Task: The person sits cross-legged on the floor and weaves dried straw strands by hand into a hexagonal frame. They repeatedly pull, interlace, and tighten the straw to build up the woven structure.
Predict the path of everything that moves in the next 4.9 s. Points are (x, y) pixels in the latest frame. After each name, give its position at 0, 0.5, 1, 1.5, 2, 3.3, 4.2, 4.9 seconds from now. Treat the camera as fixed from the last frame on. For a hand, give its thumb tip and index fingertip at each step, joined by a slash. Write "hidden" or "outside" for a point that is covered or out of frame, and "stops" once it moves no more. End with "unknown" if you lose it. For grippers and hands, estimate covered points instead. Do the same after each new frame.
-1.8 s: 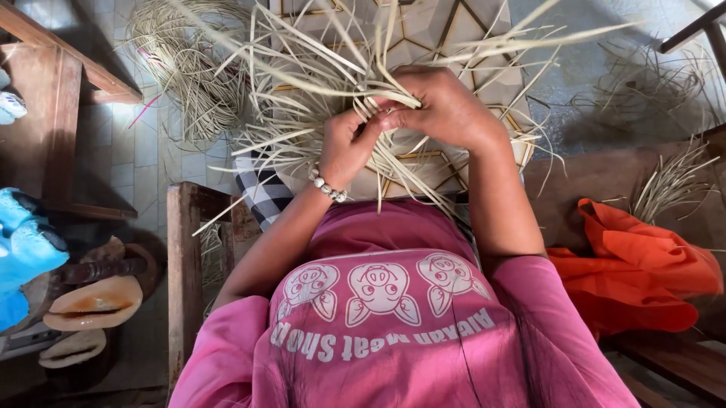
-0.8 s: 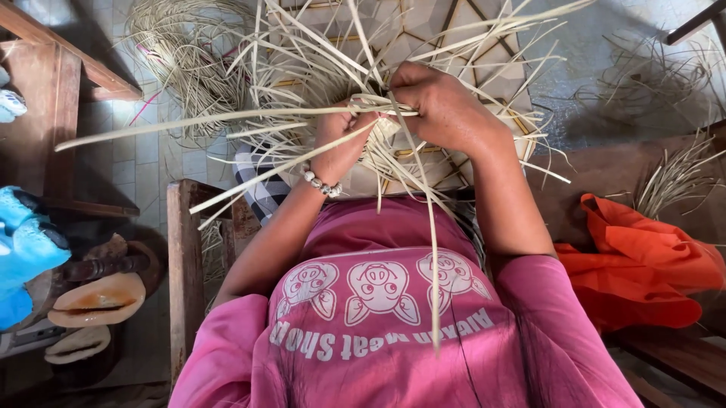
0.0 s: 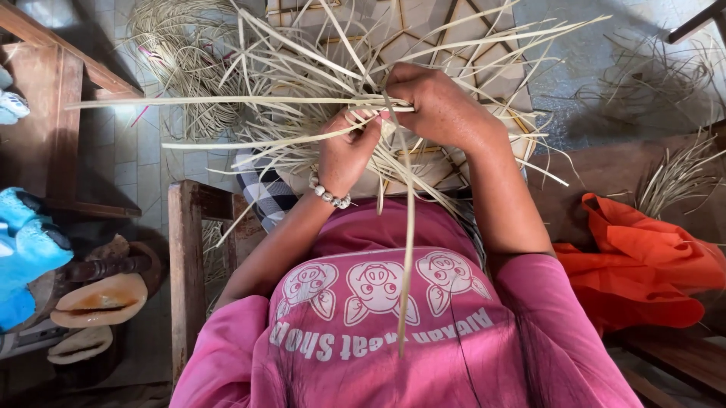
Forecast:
left hand: (378, 119)/(383, 114) (376, 123)/(377, 123) (377, 126)/(370, 127) (377, 122)/(363, 134) (370, 108)/(368, 111) (375, 115)/(378, 115) stops
right hand: (383, 114)/(396, 112) (379, 115)/(377, 107) (375, 100)/(358, 100) (378, 90)/(364, 84) (393, 101)/(396, 106) (381, 116)/(387, 120) (389, 118)/(397, 97) (386, 121)/(385, 100)

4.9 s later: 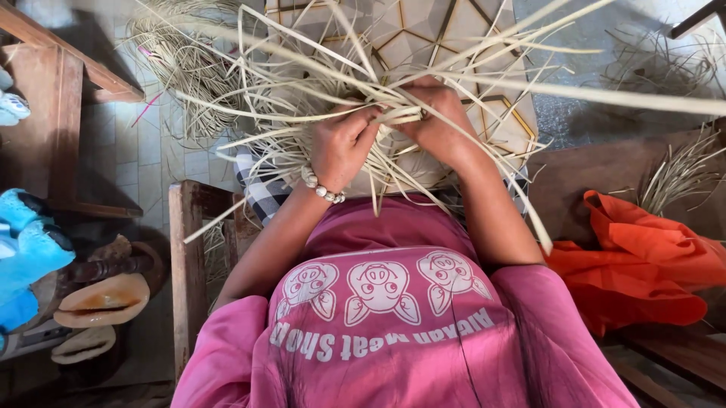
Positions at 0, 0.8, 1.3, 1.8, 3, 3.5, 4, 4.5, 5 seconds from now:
partly woven straw basket with loose strands: (365, 111) (363, 118) (368, 118) (368, 121) (363, 112) (374, 98) (369, 91) (362, 122) (361, 120)
left hand: (376, 116)/(380, 114) (385, 124)/(381, 135) (377, 121)/(379, 125) (379, 112)/(387, 120) (382, 117)/(373, 125) (386, 101)/(378, 116) (380, 84)/(374, 100) outside (290, 90)/(285, 104)
right hand: (384, 120)/(383, 100) (371, 105)/(381, 109) (400, 130)/(412, 111) (390, 126)/(395, 124) (367, 92)/(374, 89) (413, 101)/(428, 66) (409, 123)/(401, 89) (416, 164)/(411, 162) (409, 157)/(402, 153)

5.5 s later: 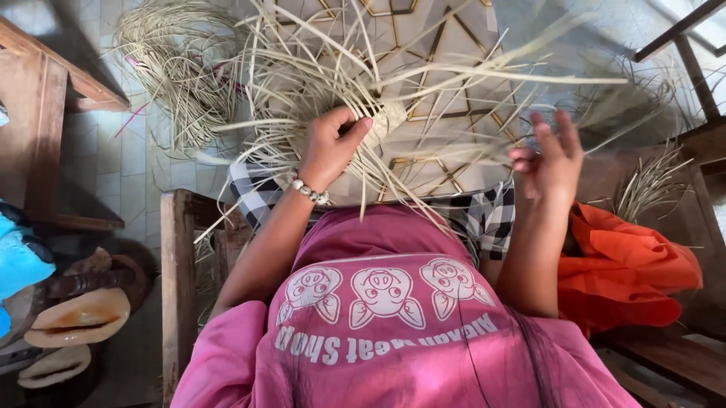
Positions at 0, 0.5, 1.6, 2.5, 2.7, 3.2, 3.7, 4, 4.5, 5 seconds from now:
partly woven straw basket with loose strands: (361, 113) (352, 119) (354, 122) (355, 125) (351, 126) (345, 119) (348, 126) (347, 128) (348, 129) (337, 141)
left hand: (368, 120)/(357, 136) (366, 132)/(363, 142) (371, 135)/(366, 127) (348, 130)/(358, 118) (348, 124)/(361, 117) (375, 143)/(384, 128) (364, 148)/(374, 135) (348, 133)/(359, 125) (353, 107)/(353, 112) (240, 92)/(246, 72)
right hand: (536, 126)/(553, 115) (375, 123)/(360, 113) (396, 121)/(382, 103) (381, 115)/(371, 109) (381, 111)/(366, 107) (369, 105)/(371, 97) (365, 112)/(366, 106) (361, 115)/(364, 105) (363, 119)/(364, 115) (374, 119)/(370, 119)

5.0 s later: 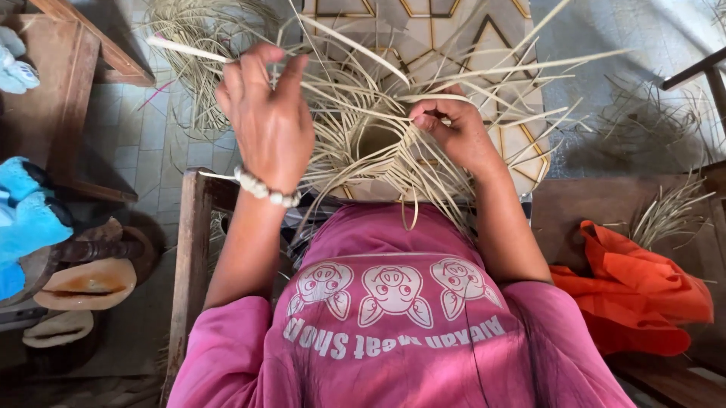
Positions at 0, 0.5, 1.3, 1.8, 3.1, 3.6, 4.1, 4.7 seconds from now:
left hand: (291, 78)/(301, 59) (314, 142)/(305, 108) (383, 143)/(383, 141) (395, 159)/(393, 161) (388, 159)/(399, 150) (391, 161)/(403, 149) (396, 166)/(403, 150) (395, 153)/(395, 145)
right hand: (415, 118)/(411, 118) (408, 126)/(403, 131) (412, 130)/(411, 121) (418, 131)/(418, 147) (425, 131)/(426, 142) (416, 138)/(418, 141) (407, 153)/(413, 158) (397, 152)/(404, 157)

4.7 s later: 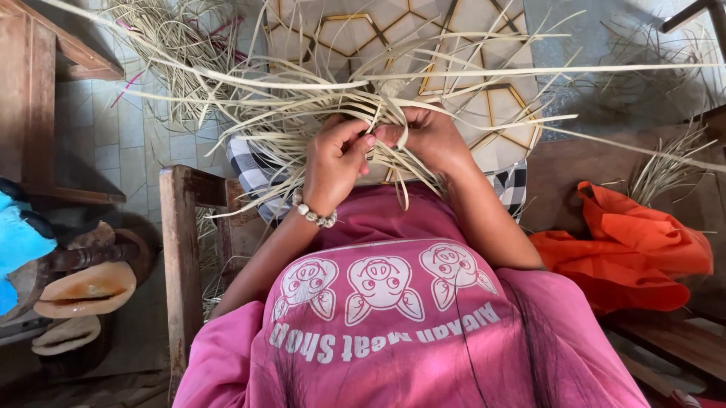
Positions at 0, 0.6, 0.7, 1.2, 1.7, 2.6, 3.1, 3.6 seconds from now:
partly woven straw basket with loose strands: (363, 120) (356, 121) (356, 121) (351, 124) (358, 121) (370, 124) (370, 126) (374, 131)
left hand: (371, 135)/(371, 126) (367, 138)/(369, 138) (366, 138)/(368, 138) (358, 137)/(360, 137) (375, 132)/(374, 135) (387, 135)/(388, 143) (385, 136)/(388, 141) (377, 132)/(380, 131)
right hand: (373, 134)/(382, 139) (384, 105)/(406, 118) (375, 127)/(396, 138) (372, 125)/(372, 132) (404, 150)/(402, 139) (409, 147)/(409, 142) (400, 165)/(404, 162) (389, 148)/(401, 154)

